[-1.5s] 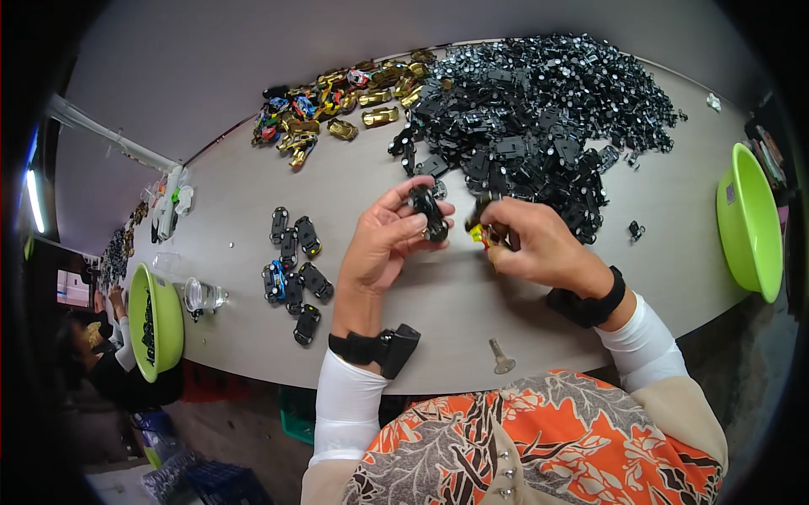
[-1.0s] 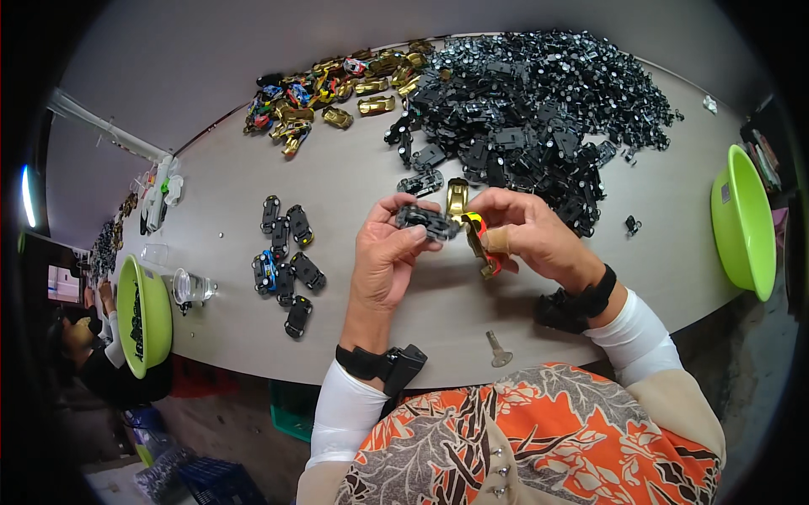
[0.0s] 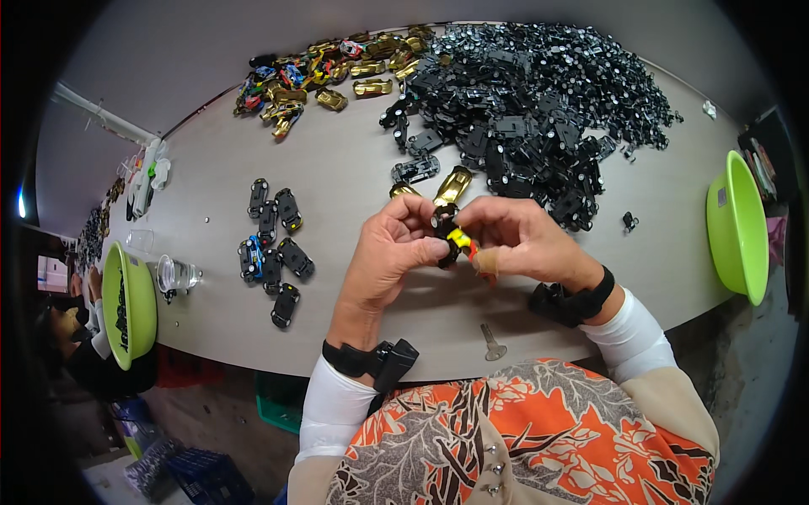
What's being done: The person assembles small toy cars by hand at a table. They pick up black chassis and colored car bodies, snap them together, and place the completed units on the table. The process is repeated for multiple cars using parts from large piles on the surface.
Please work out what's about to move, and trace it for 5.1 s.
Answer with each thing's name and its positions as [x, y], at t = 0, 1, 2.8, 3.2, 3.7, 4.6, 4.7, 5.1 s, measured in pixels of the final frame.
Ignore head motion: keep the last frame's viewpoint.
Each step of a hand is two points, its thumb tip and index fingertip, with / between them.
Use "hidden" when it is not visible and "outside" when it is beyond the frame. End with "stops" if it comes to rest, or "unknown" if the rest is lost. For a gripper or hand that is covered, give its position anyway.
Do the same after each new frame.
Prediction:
black toy car chassis: [446, 235] [439, 225] [454, 250] [448, 238] [455, 251] [296, 221] [292, 224] [277, 239]
red and yellow car body: [468, 246] [482, 220] [453, 244] [454, 239] [455, 233] [294, 224] hidden hidden
left hand: [444, 246]/[440, 212] [447, 245]/[446, 197] [468, 265]/[466, 246] [463, 247]/[457, 233] [462, 248]/[467, 228] [302, 231]/[298, 207] [298, 210]/[294, 188] [403, 175]/[401, 155]
right hand: [475, 259]/[453, 230] [481, 234]/[478, 194] [480, 245]/[476, 241] [474, 231]/[471, 225] [486, 222]/[482, 222] [460, 220]/[461, 210] [461, 208]/[460, 199] [478, 191]/[471, 185]

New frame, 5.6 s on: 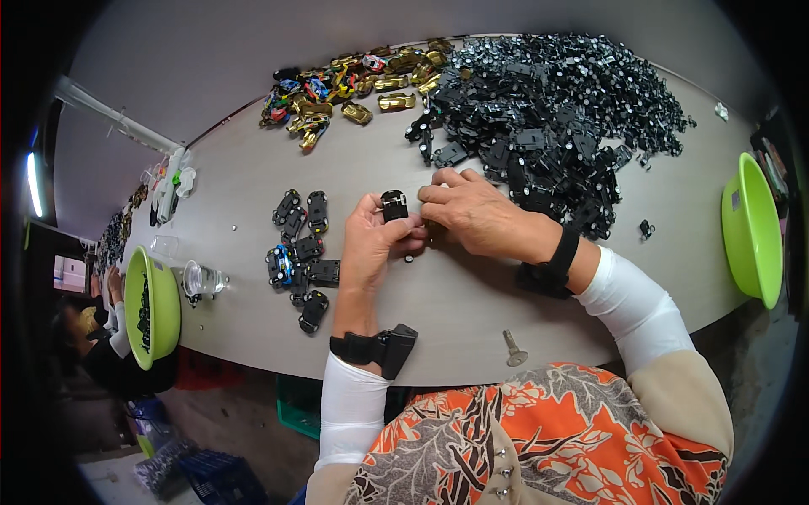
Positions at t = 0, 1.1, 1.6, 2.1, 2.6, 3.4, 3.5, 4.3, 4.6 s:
black toy car chassis: [394, 207] [474, 230] [457, 223] [461, 225] [472, 238] [476, 244] [476, 244] [465, 246] [473, 254]
red and yellow car body: [432, 230] [484, 217] [498, 209] [490, 219] [477, 231] [481, 238] [481, 238] hidden hidden
left hand: [416, 219]/[401, 205] [469, 230]/[477, 204] [452, 227]/[452, 195] [457, 232]/[455, 194] [473, 249]/[473, 207] [473, 247]/[476, 213] [473, 246]/[475, 211] [474, 240]/[478, 238] [466, 235]/[474, 247]
right hand: [448, 229]/[439, 218] [485, 227]/[481, 203] [499, 213]/[496, 188] [493, 234]/[492, 205] [490, 246]/[484, 223] [489, 243]/[481, 225] [489, 243]/[479, 227] [496, 237]/[491, 235] [493, 248]/[484, 242]

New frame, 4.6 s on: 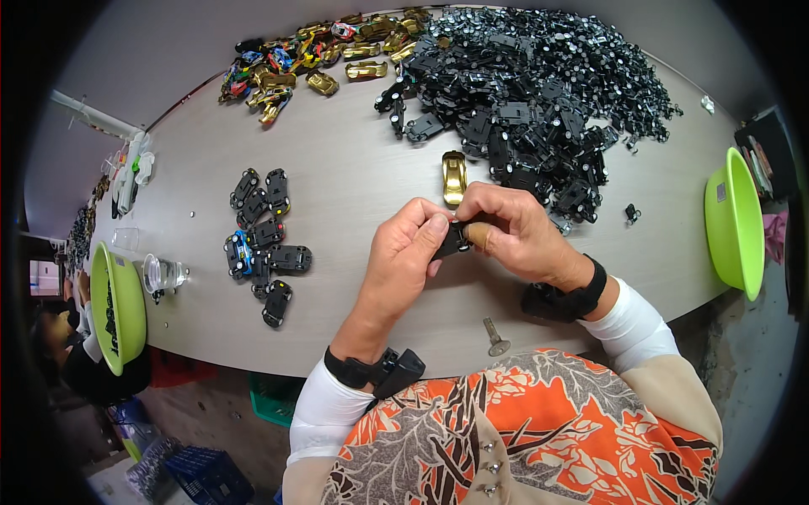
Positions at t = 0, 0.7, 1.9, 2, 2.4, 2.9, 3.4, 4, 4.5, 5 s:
black toy car chassis: hidden hidden hidden hidden hidden hidden hidden hidden [301, 70] [326, 73]
heap of gold and colored car bodies: [310, 58] [310, 58] [310, 58] [310, 58] [310, 58] [310, 57] [353, 66] [367, 88] [367, 88] [364, 101]
left hand: [443, 216]/[451, 229] [457, 227]/[461, 214] [284, 140]/[264, 121] [334, 117]/[314, 90] [463, 151]/[435, 117] [280, 82]/[254, 75] [339, 75]/[305, 60] [306, 63]/[272, 62] [285, 55]/[258, 65] [333, 80]/[307, 77]
right hand: [472, 230]/[462, 223] [478, 204]/[477, 206] [461, 220]/[450, 220] [463, 221]/[454, 219] [465, 223]/[460, 221] [463, 222]/[458, 217] [466, 229]/[457, 222] [463, 221]/[458, 216] [471, 239]/[459, 229] [462, 226]/[453, 220]

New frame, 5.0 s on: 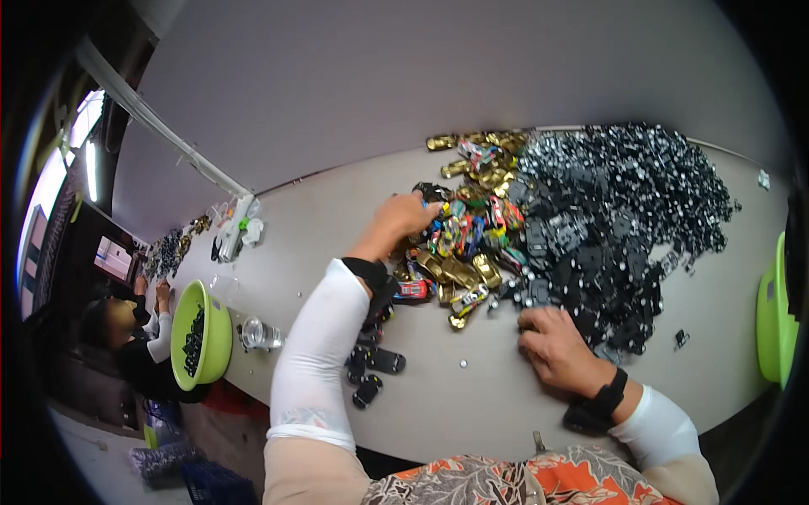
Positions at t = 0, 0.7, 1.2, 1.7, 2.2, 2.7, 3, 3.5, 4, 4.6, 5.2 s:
gold car body: hidden hidden hidden [543, 351] [547, 353] [533, 368] [534, 360] [535, 360] [530, 362] [541, 382] [541, 382]
black toy car chassis: [432, 192] [430, 192] [411, 169] [486, 337] [512, 341] [497, 342] [511, 313] [504, 328] [458, 305] [493, 329] [529, 349]
left hand: [439, 203]/[416, 192] [401, 195]/[408, 178] [418, 172]/[415, 162] [479, 337]/[495, 299] [507, 331]/[516, 318] [496, 339]/[497, 313] [498, 302]/[508, 285] [499, 324]/[496, 312] [458, 301]/[453, 280] [495, 327]/[492, 308] [527, 346]/[528, 331]
right hand: [534, 352]/[527, 347] [527, 354]/[526, 347] [544, 357]/[539, 350] [547, 350]/[536, 323] [552, 344]/[542, 325] [535, 376]/[530, 358] [534, 374]/[530, 357] [533, 373]/[529, 360] [529, 375]/[525, 361] [574, 331]/[574, 323] [671, 259]/[664, 245]

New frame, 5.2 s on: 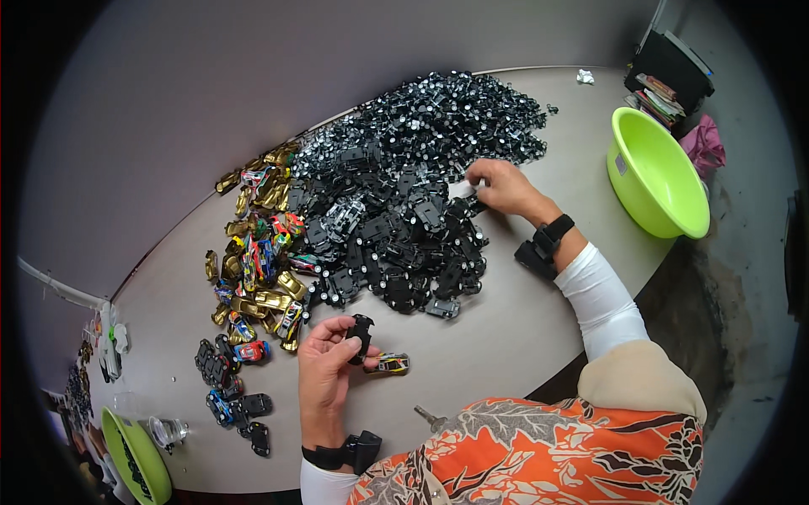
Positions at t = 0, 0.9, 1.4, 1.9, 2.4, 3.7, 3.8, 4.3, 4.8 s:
black toy car chassis: [359, 338] [355, 336] [363, 336] [376, 343] [364, 350] [363, 331] [363, 331] [357, 332] [347, 335]
small wheel axle unit: hidden [478, 169] [472, 243] [413, 309] [362, 340] [361, 325] [360, 325] [356, 328] hidden
left hand: [354, 337]/[351, 322] [345, 340]/[344, 325] [354, 343]/[350, 310] [363, 349]/[367, 309] [353, 340]/[348, 314] [343, 328]/[349, 317] [344, 330]/[352, 323] [344, 337]/[354, 336] [353, 334]/[354, 322]
right hand: [483, 187]/[470, 178] [489, 183]/[473, 166] [487, 244]/[470, 235] [431, 307]/[429, 305] [387, 341]/[370, 334] [381, 331]/[368, 324] [380, 331]/[368, 324] [375, 335]/[366, 331] [369, 338]/[346, 325]

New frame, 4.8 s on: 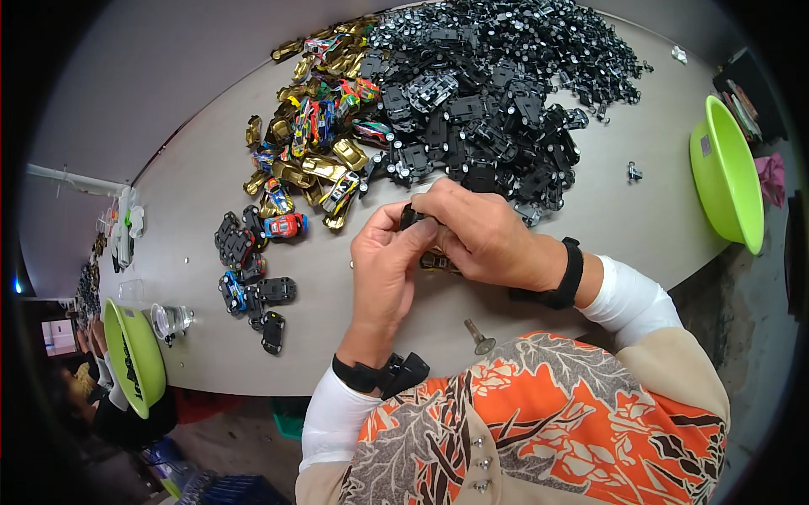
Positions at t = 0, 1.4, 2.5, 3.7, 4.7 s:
gold car body: [437, 261] [434, 247] [441, 250] [430, 278] [437, 231]
black toy car chassis: [413, 220] [373, 247] [400, 253] [410, 252] [417, 241]
left hand: [421, 220]/[422, 207] [363, 246]/[360, 211] [400, 240]/[411, 217] [390, 223]/[424, 214] [423, 254]/[412, 217]
right hand: [438, 228]/[420, 204] [458, 247]/[446, 234] [446, 254]/[422, 239] [453, 267]/[431, 256] [457, 251]/[431, 212]

